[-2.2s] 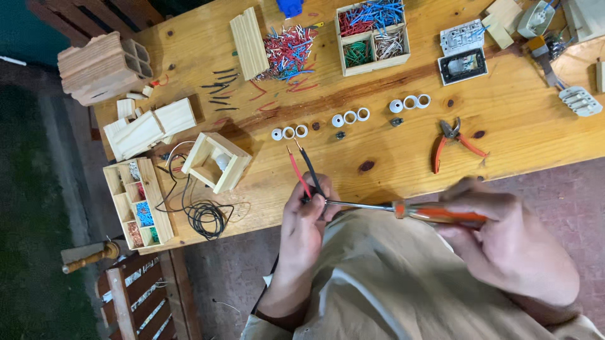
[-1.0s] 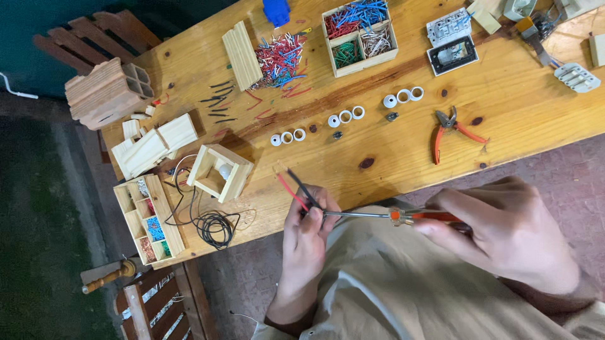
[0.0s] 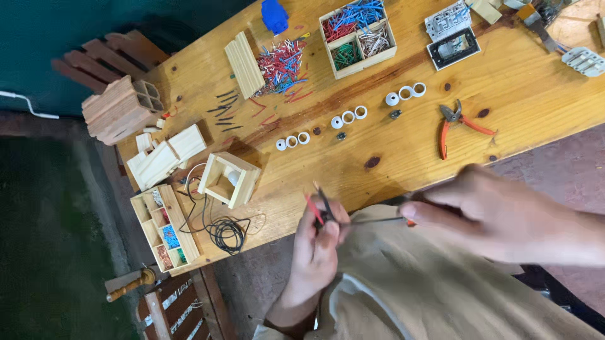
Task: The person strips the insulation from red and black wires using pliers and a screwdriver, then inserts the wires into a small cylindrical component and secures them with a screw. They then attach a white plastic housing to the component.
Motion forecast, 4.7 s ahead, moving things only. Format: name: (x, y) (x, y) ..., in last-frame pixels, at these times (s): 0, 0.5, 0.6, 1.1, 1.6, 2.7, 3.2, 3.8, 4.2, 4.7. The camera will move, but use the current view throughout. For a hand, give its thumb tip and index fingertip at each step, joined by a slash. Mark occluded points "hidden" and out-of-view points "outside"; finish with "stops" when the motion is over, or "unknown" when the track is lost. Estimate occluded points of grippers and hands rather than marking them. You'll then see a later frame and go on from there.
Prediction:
orange-handled screwdriver: (408, 219) (412, 246) (415, 248) (404, 214) (391, 231) (383, 228) (386, 237) (364, 230) (344, 226) (328, 219)
lamp socket core with red and black wires: (326, 219) (330, 225) (333, 224) (331, 210) (321, 217) (318, 212) (317, 226) (322, 225) (303, 222) (307, 218)
left hand: (331, 215)/(338, 219) (334, 219)/(338, 223) (339, 219)/(340, 224) (336, 210)/(344, 214) (325, 210)/(331, 216) (321, 210)/(329, 215) (323, 223)/(294, 212) (295, 233)/(320, 222) (273, 228)/(301, 221) (284, 221)/(307, 212)
right hand: (404, 213)/(411, 228) (432, 262)/(398, 246) (429, 266)/(390, 242) (400, 221)/(369, 206) (398, 235)/(370, 226) (386, 235)/(348, 223) (410, 238)/(359, 224) (371, 233)/(343, 228) (359, 240)/(342, 229) (382, 232)/(340, 209)

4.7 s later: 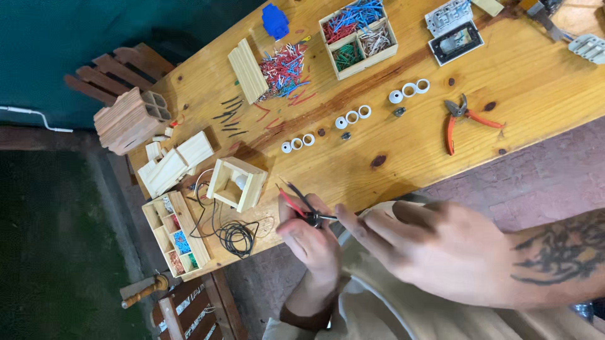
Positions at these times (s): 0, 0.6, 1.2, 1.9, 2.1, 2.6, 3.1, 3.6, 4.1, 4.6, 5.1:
orange-handled screwdriver: (333, 218) (357, 216) (392, 228) (397, 226) (329, 212) (388, 219) (337, 221) (374, 200) (354, 211) (398, 215) (462, 142)
lamp socket core with red and black wires: (313, 218) (319, 217) (310, 213) (321, 217) (309, 213) (311, 220) (322, 220) (324, 208) (322, 210) (334, 211) (330, 174)
left hand: (290, 222)/(312, 213) (290, 230)/(318, 212) (324, 210)/(274, 211) (291, 227)/(318, 216) (322, 208)/(291, 207) (319, 213)/(277, 214) (305, 221)/(312, 207) (299, 216)/(325, 204) (324, 207)/(310, 200) (310, 205)/(332, 209) (334, 177)/(331, 170)
right hand: (388, 229)/(345, 207) (365, 223)/(342, 223) (368, 232)/(331, 207) (361, 222)/(335, 225) (358, 221)/(333, 208) (349, 238)/(327, 214) (367, 227)/(337, 216) (357, 211)/(347, 217) (360, 220)/(336, 198) (355, 212)/(349, 226) (482, 104)/(484, 96)

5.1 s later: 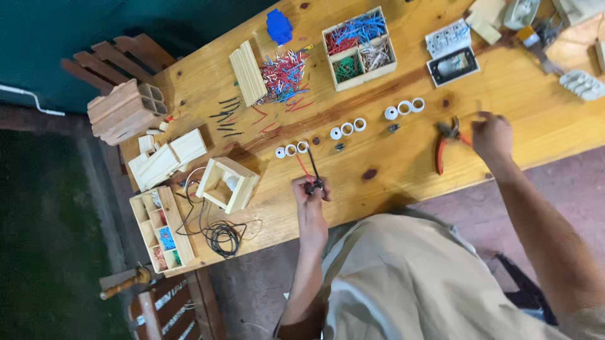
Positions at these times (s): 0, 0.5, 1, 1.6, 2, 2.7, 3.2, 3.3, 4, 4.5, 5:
orange-handled screwdriver: (442, 163) (482, 123) stops
lamp socket core with red and black wires: (314, 186) (351, 187) (357, 172) (356, 161) (332, 190) (310, 215) (318, 215) (321, 211) (300, 203) (300, 206) (309, 200)
white plastic socket cap: (280, 152) (280, 152) (280, 152) (276, 161) (272, 168) (268, 192) (289, 196) (292, 199) (299, 200) stops
left hand: (317, 190)/(315, 183) (355, 190)/(329, 163) (367, 191)/(327, 156) (287, 159)/(279, 140) (276, 172)/(272, 159) (275, 206)/(273, 184) (297, 210)/(292, 187) (302, 210)/(295, 186) (311, 212)/(296, 190) (319, 211)/(302, 193) (317, 208)/(303, 184)
right hand: (469, 127)/(472, 119) (430, 122)/(443, 104) (353, 161)/(348, 158) (342, 160)/(340, 147) (313, 188)/(309, 178) (294, 210)/(290, 205) (300, 207)/(297, 204) (302, 205)/(302, 205) (301, 200)/(312, 212) (296, 212)/(294, 208) (307, 214)/(300, 187)

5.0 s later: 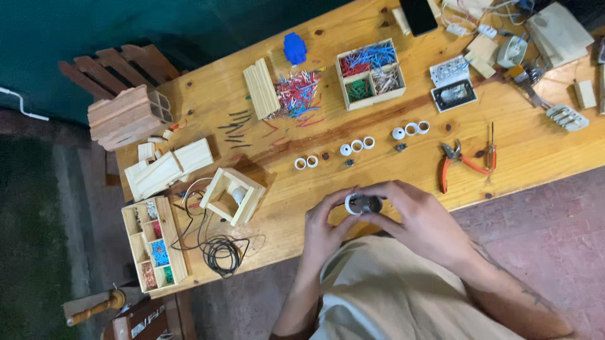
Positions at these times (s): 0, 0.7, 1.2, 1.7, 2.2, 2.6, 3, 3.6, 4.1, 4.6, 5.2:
lamp socket core with red and black wires: (369, 204) (367, 201) (366, 201) (365, 213) (369, 203) (384, 193) (380, 183) (387, 194) (376, 205) (289, 200) (268, 194)
white plastic socket cap: (353, 204) (357, 202) (359, 199) (364, 209) (370, 197) (393, 187) (386, 180) (393, 191) (377, 204) (272, 202) (240, 196)
white plastic socket ring: (301, 163) (301, 163) (301, 163) (301, 163) (301, 163) (301, 163) (301, 163) (301, 163) (301, 163) (301, 163) (285, 156)
left hand: (364, 216)/(352, 190) (366, 213)/(357, 186) (366, 214)/(357, 188) (363, 220)/(355, 197) (374, 212)/(365, 185) (389, 202)/(382, 172) (381, 199)/(368, 173) (384, 208)/(370, 186) (373, 220)/(361, 199) (293, 210)/(278, 197) (271, 205)/(258, 192)
right hand: (365, 218)/(360, 191) (367, 210)/(364, 191) (366, 209)/(367, 198) (368, 221)/(365, 203) (374, 200)/(372, 191) (383, 193)/(384, 185) (389, 185)/(382, 170) (392, 204)/(387, 185) (382, 222)/(369, 196) (308, 177)/(301, 161) (285, 160)/(282, 148)

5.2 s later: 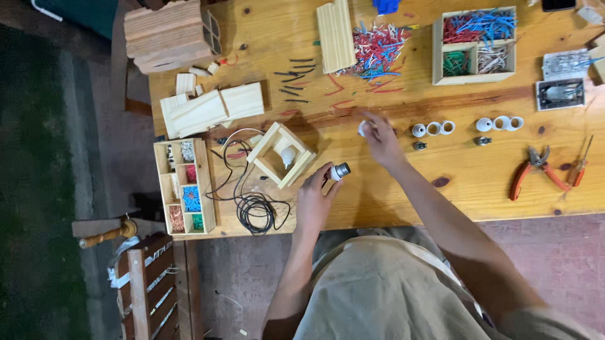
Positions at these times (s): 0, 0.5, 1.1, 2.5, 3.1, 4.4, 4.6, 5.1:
lamp socket core with red and black wires: (342, 170) (400, 180) (436, 190) (444, 197) (445, 200) (441, 201) (443, 204) (443, 205)
white plastic socket cap: (335, 173) (390, 184) (420, 189) (433, 198) (425, 197) (427, 202) stops
white plastic socket ring: (364, 128) (421, 170) (444, 194) (447, 198) (459, 205) (447, 204) (449, 208) (452, 210)
left hand: (342, 182)/(331, 165) (398, 195)/(388, 172) (429, 203)/(417, 177) (443, 211)/(435, 182) (422, 208)/(418, 191) (417, 215)/(414, 207) (421, 216)/(415, 206) (422, 217)/(414, 208)
right hand: (360, 132)/(358, 118) (421, 175)/(420, 153) (442, 200)/(438, 181) (448, 200)/(442, 185) (456, 211)/(446, 194) (441, 213)/(438, 191) (444, 218)/(438, 195) (446, 221)/(439, 201)

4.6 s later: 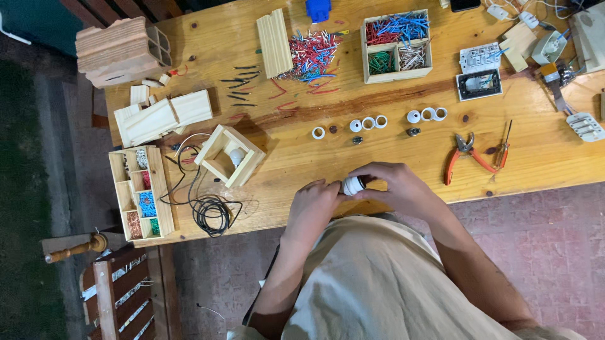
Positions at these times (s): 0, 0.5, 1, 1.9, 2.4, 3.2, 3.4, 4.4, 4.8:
left hand: (342, 199)/(336, 189) (342, 199)/(337, 192) (351, 202)/(340, 199) (356, 197)/(343, 202) (357, 197)/(344, 198) (352, 191)/(341, 186) (352, 191)/(342, 185) (351, 192)/(346, 178) (349, 193)/(345, 178)
right hand: (355, 196)/(349, 176) (354, 198)/(347, 180) (354, 185)/(367, 183) (360, 193)/(354, 178) (360, 181)/(365, 176) (360, 175)/(352, 164) (363, 172)/(362, 165) (361, 192)/(355, 160) (364, 187)/(364, 154)

